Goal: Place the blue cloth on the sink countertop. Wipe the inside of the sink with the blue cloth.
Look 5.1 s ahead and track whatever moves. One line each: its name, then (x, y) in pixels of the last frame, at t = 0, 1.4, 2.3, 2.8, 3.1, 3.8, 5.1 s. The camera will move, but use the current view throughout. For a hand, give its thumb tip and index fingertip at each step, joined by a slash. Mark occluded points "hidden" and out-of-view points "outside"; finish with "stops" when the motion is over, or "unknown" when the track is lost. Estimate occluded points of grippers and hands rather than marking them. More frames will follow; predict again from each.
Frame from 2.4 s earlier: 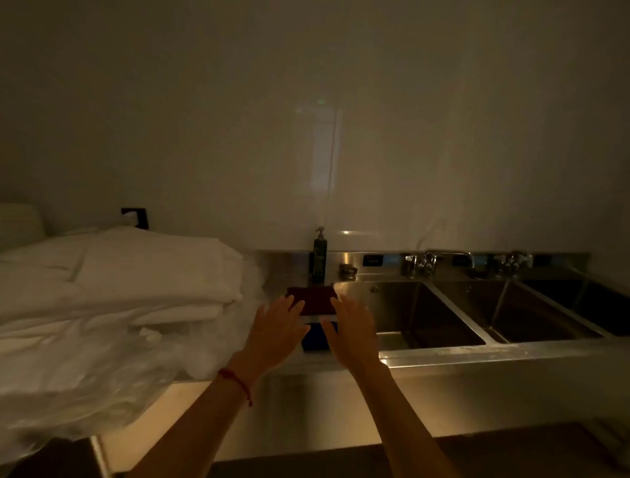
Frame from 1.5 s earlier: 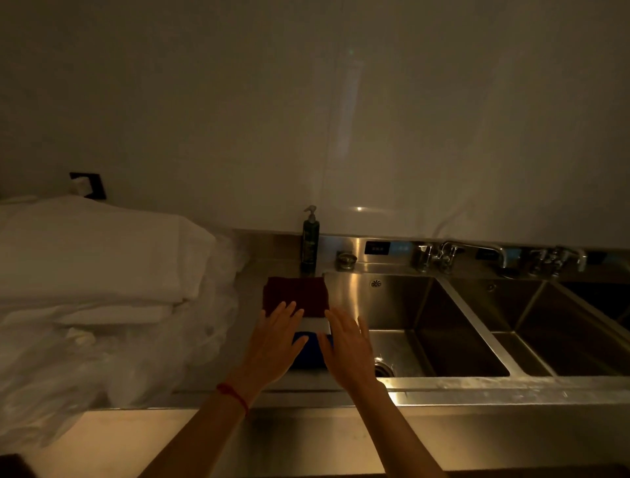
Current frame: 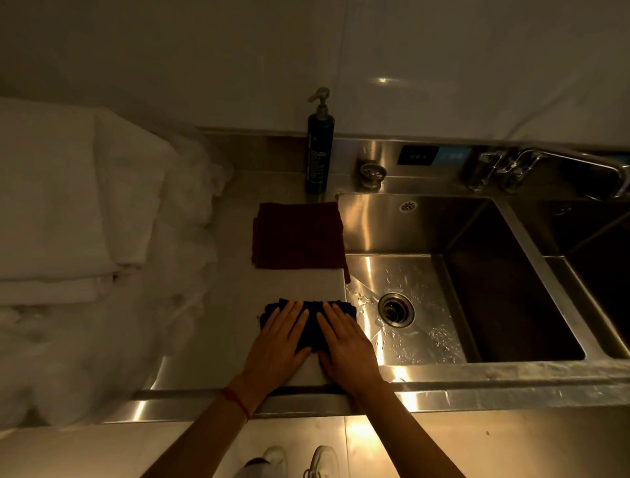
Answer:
blue cloth: (308, 323) (352, 303) (518, 331) (567, 327) (579, 309) (599, 297) (624, 295)
left hand: (309, 356)/(297, 324) (330, 333)/(343, 296) (512, 367)/(544, 332) (558, 359)/(601, 332) (567, 335)/(614, 310) (584, 319)/(623, 292) (628, 307)/outside
right hand: (318, 356)/(319, 319) (357, 334)/(367, 303) (551, 373)/(577, 345) (614, 370)/outside outside outside outside

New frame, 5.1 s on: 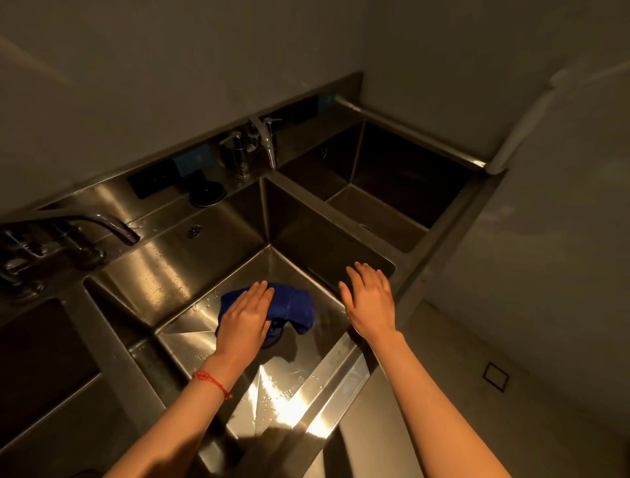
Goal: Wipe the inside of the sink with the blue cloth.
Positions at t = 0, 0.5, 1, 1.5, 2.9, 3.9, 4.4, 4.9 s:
blue cloth: (267, 309) (274, 305) (273, 301) (259, 300) (261, 293) (270, 284) (277, 296) (282, 290)
left hand: (256, 340)/(264, 302) (269, 319)/(274, 289) (273, 310)/(276, 283) (258, 301)/(260, 277) (260, 304)/(267, 281) (268, 289)/(278, 269) (273, 301)/(290, 286) (278, 298)/(291, 278)
right hand: (342, 282)/(348, 267) (335, 273)/(341, 261) (332, 273)/(339, 259) (331, 273)/(338, 256) (329, 272)/(337, 258) stops

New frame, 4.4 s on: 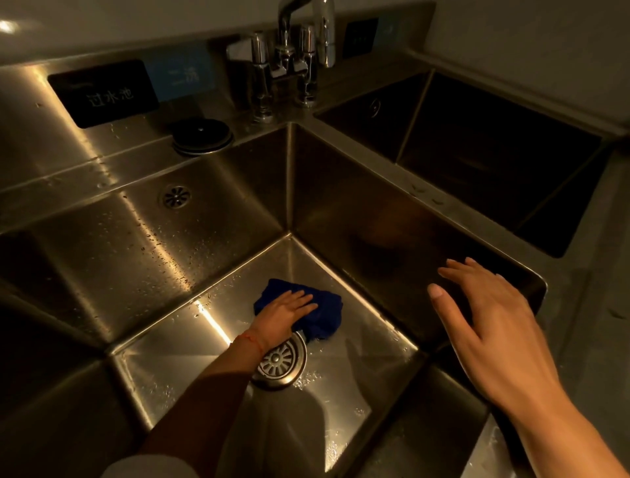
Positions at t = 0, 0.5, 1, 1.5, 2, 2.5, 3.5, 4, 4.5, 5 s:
blue cloth: (298, 307) (306, 299) (305, 301) (322, 317) (293, 292) (292, 302) (308, 307) (313, 310) (328, 310) (317, 335)
left hand: (292, 315)/(318, 294) (300, 311)/(319, 283) (327, 317)/(319, 286) (334, 338)/(337, 308) (308, 304)/(305, 278) (306, 317)/(310, 292) (320, 323)/(324, 299) (328, 326)/(332, 302) (343, 324)/(345, 300) (329, 364)/(334, 337)
right hand: (427, 282)/(429, 262) (431, 283)/(430, 262) (432, 281)/(431, 263) (430, 282)/(432, 267) (434, 286)/(431, 269) (434, 280)/(433, 270) stops

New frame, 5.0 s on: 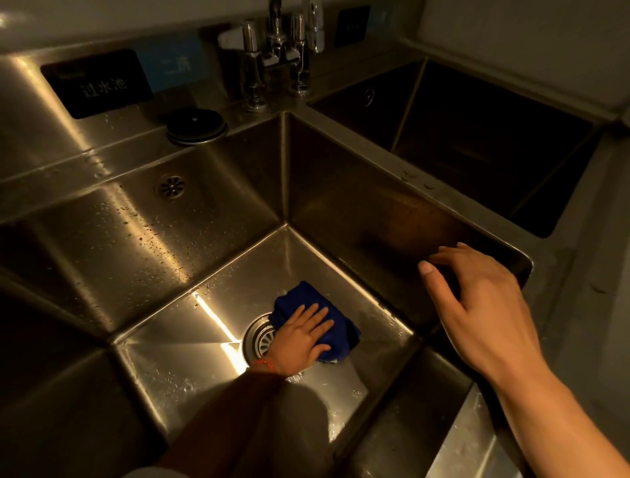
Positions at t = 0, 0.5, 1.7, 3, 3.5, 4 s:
blue cloth: (315, 321) (323, 308) (314, 287) (295, 302) (284, 277) (279, 296)
left hand: (327, 349)/(331, 323) (338, 322)/(341, 296) (334, 292)/(327, 271) (290, 311)/(301, 282) (283, 284)/(290, 255) (282, 302)/(283, 276)

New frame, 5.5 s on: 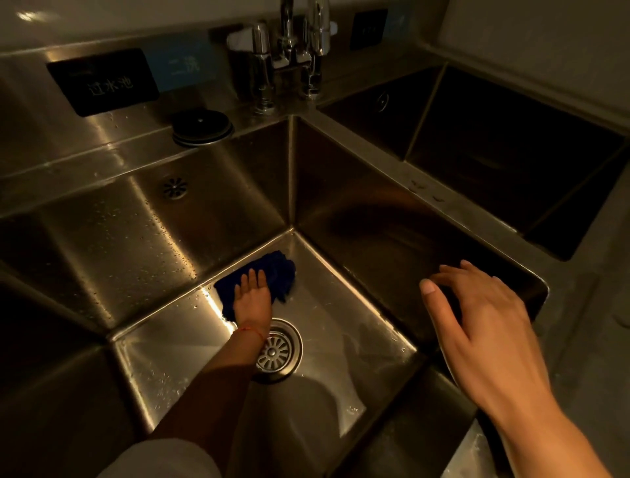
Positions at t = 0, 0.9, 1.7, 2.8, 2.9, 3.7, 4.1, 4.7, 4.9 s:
blue cloth: (255, 283) (235, 299) (225, 311) (235, 310) (224, 315) (232, 307) (230, 306) (195, 313) (211, 301)
left hand: (260, 289)/(256, 263) (237, 307)/(246, 275) (227, 330)/(236, 289) (244, 318)/(248, 287) (240, 324)/(236, 291) (243, 317)/(247, 283) (243, 314)/(242, 283) (214, 322)/(209, 289) (226, 309)/(224, 278)
right hand: (424, 286)/(422, 276) (423, 284)/(428, 274) (418, 320)/(425, 300) (408, 313)/(410, 307) (408, 313)/(410, 307) (408, 308)/(409, 308) (409, 306)/(410, 308) (411, 311)/(410, 304) (411, 312)/(409, 305)

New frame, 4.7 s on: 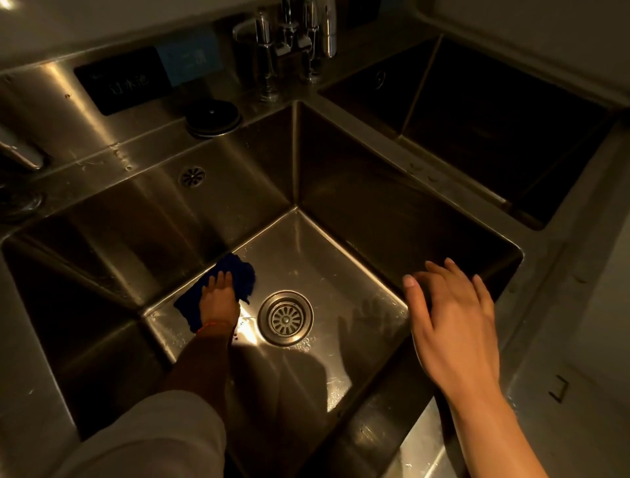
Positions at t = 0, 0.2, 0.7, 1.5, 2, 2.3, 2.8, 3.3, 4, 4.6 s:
blue cloth: (215, 290) (227, 278) (243, 262) (198, 292) (240, 264) (235, 271) (229, 290) (226, 307) (227, 330) (228, 332)
left hand: (232, 296)/(224, 268) (241, 284)/(237, 257) (249, 269)/(251, 243) (220, 298)/(209, 269) (246, 268)/(251, 246) (243, 275)/(245, 252) (237, 299)/(240, 269) (235, 312)/(236, 285) (246, 344)/(239, 309) (237, 340)/(230, 308)
right hand: (410, 279)/(408, 273) (410, 279)/(408, 274) (408, 280)/(406, 276) (408, 274)/(407, 276) (406, 280)/(406, 277) (408, 280)/(407, 276) (407, 276)/(408, 275) (409, 291)/(411, 279) (357, 339)/(366, 323) (344, 344)/(352, 326)

